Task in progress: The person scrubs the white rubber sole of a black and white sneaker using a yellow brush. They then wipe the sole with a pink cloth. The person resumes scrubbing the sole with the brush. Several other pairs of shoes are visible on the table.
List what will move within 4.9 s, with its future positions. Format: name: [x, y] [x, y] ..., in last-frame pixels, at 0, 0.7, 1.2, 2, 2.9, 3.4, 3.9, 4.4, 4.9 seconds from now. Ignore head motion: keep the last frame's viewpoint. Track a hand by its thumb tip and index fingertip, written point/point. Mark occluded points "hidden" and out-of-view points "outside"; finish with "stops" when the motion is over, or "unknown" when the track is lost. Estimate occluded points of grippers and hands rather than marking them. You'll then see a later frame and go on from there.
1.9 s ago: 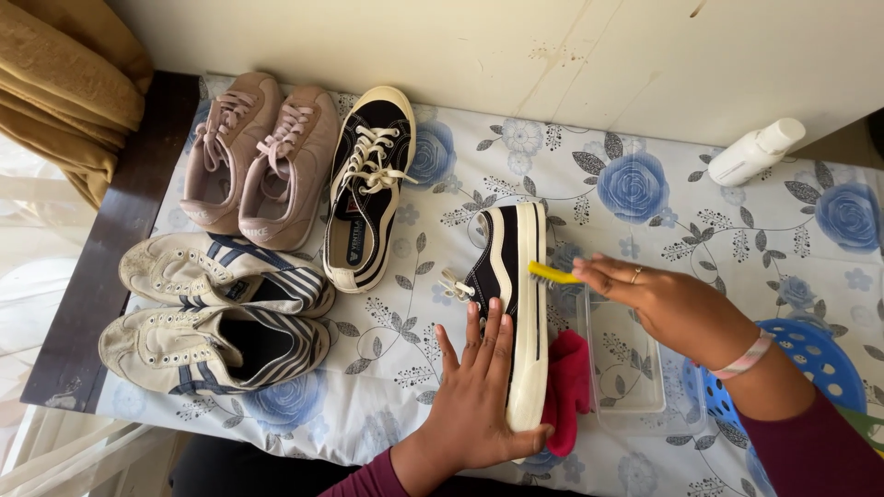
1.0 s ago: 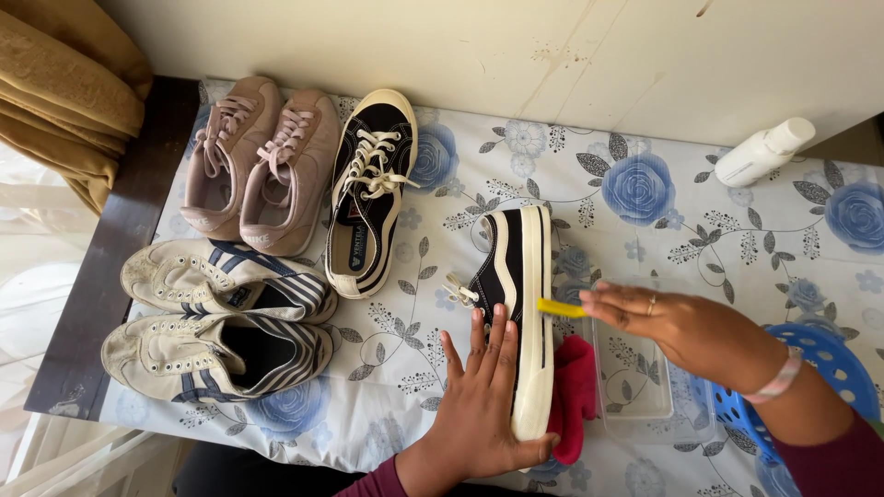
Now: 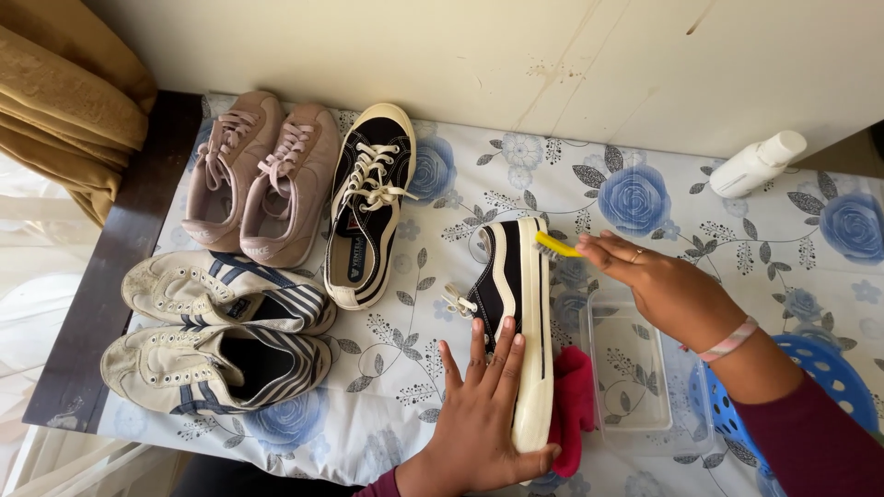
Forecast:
black and white sneaker: [519, 320] [519, 323] [523, 325] [538, 325] [547, 341] [542, 337] [521, 333] stops
yellow brush: [579, 254] [570, 281] [611, 369] [620, 378] [661, 402] stops
pink cloth: [572, 403] [572, 403] [572, 403] [572, 403] [572, 403] [543, 421] [536, 410] [544, 410] [547, 363]
left hand: [562, 451]/[521, 337] [565, 450]/[548, 354] [540, 438]/[633, 430] [616, 475]/[616, 436] outside/[590, 416] outside/[555, 410] outside/[534, 401] [602, 483]/[528, 403] [568, 442]/[530, 392]
right hand: [648, 275]/[580, 247] [637, 328]/[572, 272] [652, 422]/[615, 361] [630, 423]/[620, 375] [603, 463]/[612, 465] [557, 444]/[543, 428] [543, 395]/[528, 371] [548, 403]/[539, 391] [534, 338]/[534, 328]

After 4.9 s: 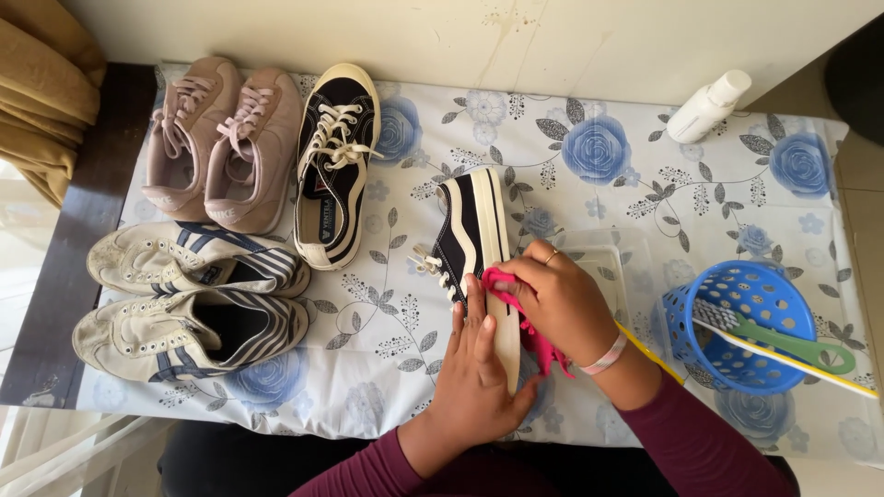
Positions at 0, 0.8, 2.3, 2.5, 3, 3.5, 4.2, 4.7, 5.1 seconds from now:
black and white sneaker: [481, 269] [474, 276] [471, 272] [470, 273] [470, 268] [466, 272] [470, 272] [473, 275] [463, 279]
pink cloth: [518, 306] [503, 340] [506, 323] [505, 308] [506, 309] [499, 279] [493, 234] [487, 237] [490, 253]
left hand: [536, 370]/[493, 317] [545, 396]/[480, 317] [548, 405]/[485, 307] [555, 404]/[502, 305] [558, 404]/[494, 301] [558, 404]/[503, 299] [561, 407]/[508, 301] [558, 415]/[496, 302] [551, 415]/[492, 302]
right hand: [501, 278]/[501, 269] [512, 361]/[489, 337] [514, 375]/[468, 312] [509, 344]/[480, 277] [524, 348]/[476, 289] [494, 311]/[482, 241] [470, 246]/[490, 190] [491, 252]/[477, 215] [494, 284]/[473, 251]

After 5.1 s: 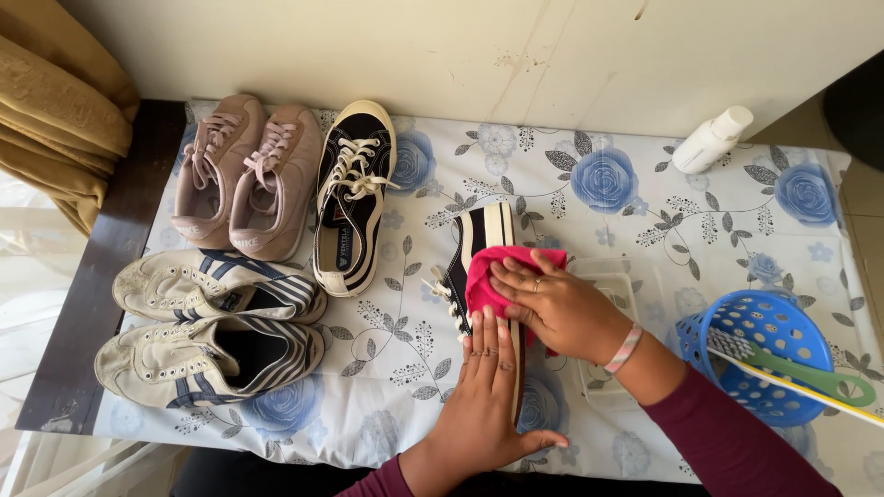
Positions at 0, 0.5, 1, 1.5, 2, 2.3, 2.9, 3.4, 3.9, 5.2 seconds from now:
black and white sneaker: [478, 306] [486, 296] [491, 300] [476, 297] [487, 303] [492, 306] [500, 302] stops
pink cloth: [503, 280] [543, 335] [502, 257] [514, 284] [529, 329] [533, 343] [536, 332] [545, 352] [549, 366] [559, 366]
left hand: [568, 445]/[507, 329] [568, 443]/[509, 329] [572, 441]/[514, 330] [564, 437]/[499, 329] [563, 443]/[489, 334] [570, 453]/[491, 343] [573, 465]/[502, 346] [575, 488]/[511, 335] [576, 479]/[504, 346] [558, 447]/[493, 320]
right hand: [507, 311]/[487, 278] [541, 346]/[511, 337] [505, 278]/[493, 249] [513, 322]/[499, 291] [524, 397]/[500, 371] [545, 390]/[525, 381] [524, 388]/[505, 357] [552, 412]/[521, 393] [562, 421]/[531, 404] [510, 450]/[525, 365]

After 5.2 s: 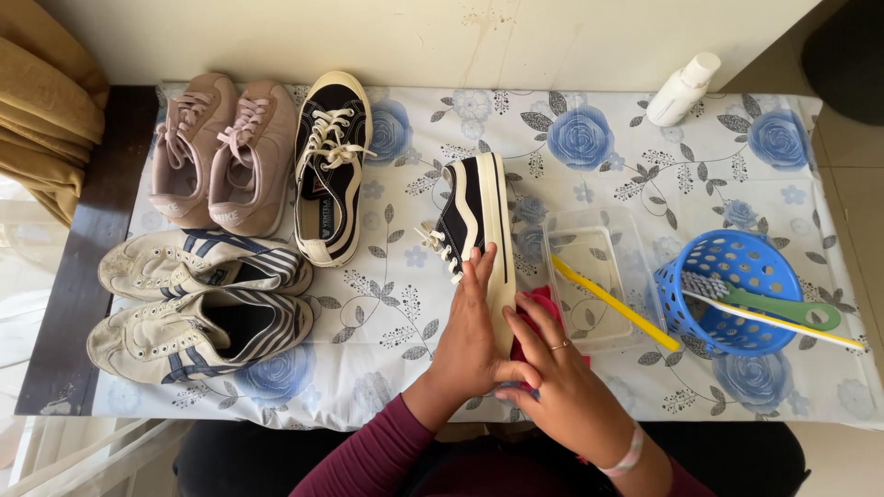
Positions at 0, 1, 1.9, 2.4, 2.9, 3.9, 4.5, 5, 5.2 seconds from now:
black and white sneaker: [481, 248] [492, 254] [509, 250] [510, 250] [510, 249] [506, 250] [501, 266] stops
yellow brush: [615, 304] [615, 304] [595, 317] [606, 305] [601, 310] [607, 321] [601, 348] [584, 342] [581, 356]
pink cloth: [543, 320] [552, 350] stops
left hand: [536, 381]/[468, 265] [533, 360]/[500, 304] [540, 353]/[538, 313] [546, 353]/[546, 311] [547, 352]/[543, 310] [552, 372]/[530, 292] [548, 264]/[548, 247] [550, 254]/[557, 228] [548, 251]/[558, 228]
right hand: [495, 395]/[505, 312] [560, 351]/[575, 290] [608, 359]/[585, 319] [614, 342]/[603, 307] [611, 349]/[598, 309] [627, 346]/[605, 311] [611, 359]/[597, 339] [597, 348]/[590, 333] [602, 354]/[585, 346]

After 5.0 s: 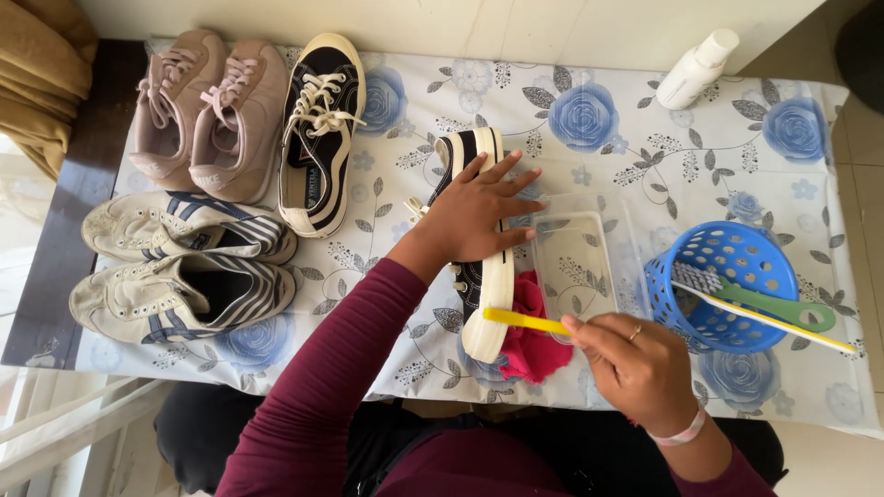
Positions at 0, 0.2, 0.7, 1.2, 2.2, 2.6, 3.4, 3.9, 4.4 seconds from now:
yellow brush: [559, 327] [554, 340] [545, 352] [554, 319] [537, 332] [534, 337] [527, 300] [526, 301] [522, 315]
right hand: [574, 334]/[566, 318] [579, 340]/[560, 331] [567, 350]/[551, 349] [575, 339]/[562, 310] [596, 345]/[543, 326] [600, 354]/[539, 333] [578, 315]/[533, 296] [584, 317]/[533, 301] [573, 335]/[530, 315]

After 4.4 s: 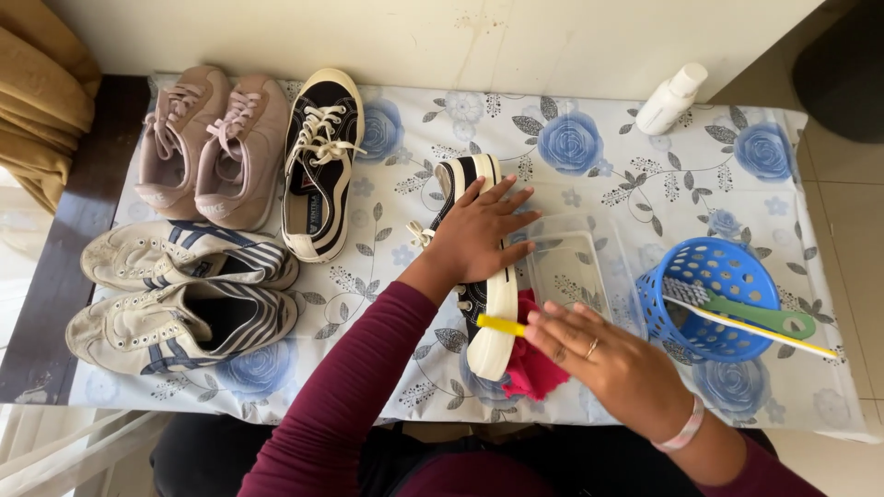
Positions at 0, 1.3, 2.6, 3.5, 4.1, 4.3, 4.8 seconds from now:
yellow brush: [524, 330] [526, 317] [533, 326] [534, 336] [532, 337] [534, 320] [535, 311]
right hand: [572, 348]/[531, 330] [571, 329]/[532, 312] [576, 338]/[539, 321] [575, 350]/[539, 332] [572, 346]/[536, 335] [567, 333]/[537, 314] [574, 318]/[539, 304]

